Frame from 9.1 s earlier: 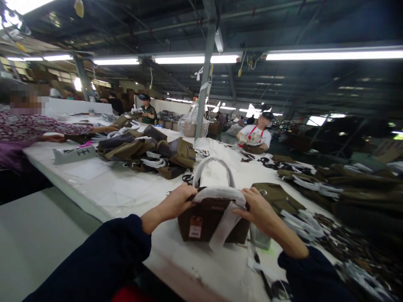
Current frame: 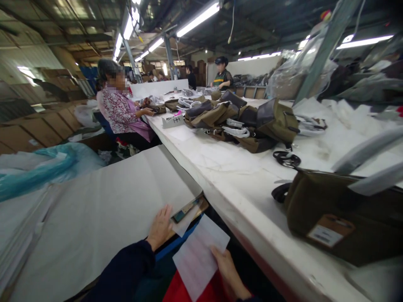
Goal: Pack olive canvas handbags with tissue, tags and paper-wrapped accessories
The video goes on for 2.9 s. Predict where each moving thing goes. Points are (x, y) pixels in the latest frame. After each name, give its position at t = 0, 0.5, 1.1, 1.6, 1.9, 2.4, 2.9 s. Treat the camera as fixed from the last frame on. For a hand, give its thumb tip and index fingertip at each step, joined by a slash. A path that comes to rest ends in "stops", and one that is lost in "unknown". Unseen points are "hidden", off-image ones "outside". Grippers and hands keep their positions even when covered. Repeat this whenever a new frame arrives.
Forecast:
small translucent white paper sheet: (200, 256) (193, 238) (173, 206) (175, 206) (176, 208) (166, 216) (166, 216)
stack of large tissue paper sheets: (104, 214) (110, 207) (103, 193) (103, 193) (111, 192) (82, 202) (90, 203)
left hand: (169, 223)/(172, 208) (161, 204)/(166, 197) (158, 198)/(162, 192) (163, 204)/(167, 198) (171, 209)/(173, 204) (166, 206)/(172, 205) (174, 222)/(175, 218)
right hand: (211, 245)/(206, 245) (204, 232)/(201, 231) (190, 210)/(190, 214) (189, 206)/(189, 214) (191, 211)/(193, 219) (203, 232)/(205, 239) (202, 231)/(204, 239)

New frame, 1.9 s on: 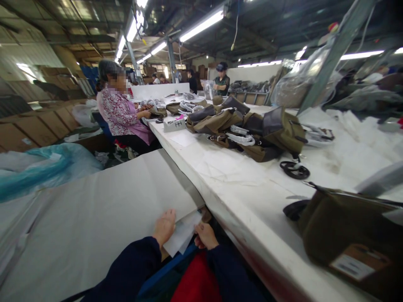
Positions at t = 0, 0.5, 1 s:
small translucent white paper sheet: (183, 232) (172, 244) (172, 244)
stack of large tissue paper sheets: (107, 216) (69, 235) (79, 237)
left hand: (171, 222)/(174, 216) (167, 219)/(173, 218) (174, 239)/(175, 233)
right hand: (193, 225)/(195, 234) (206, 250)/(208, 257) (206, 249)/(207, 258)

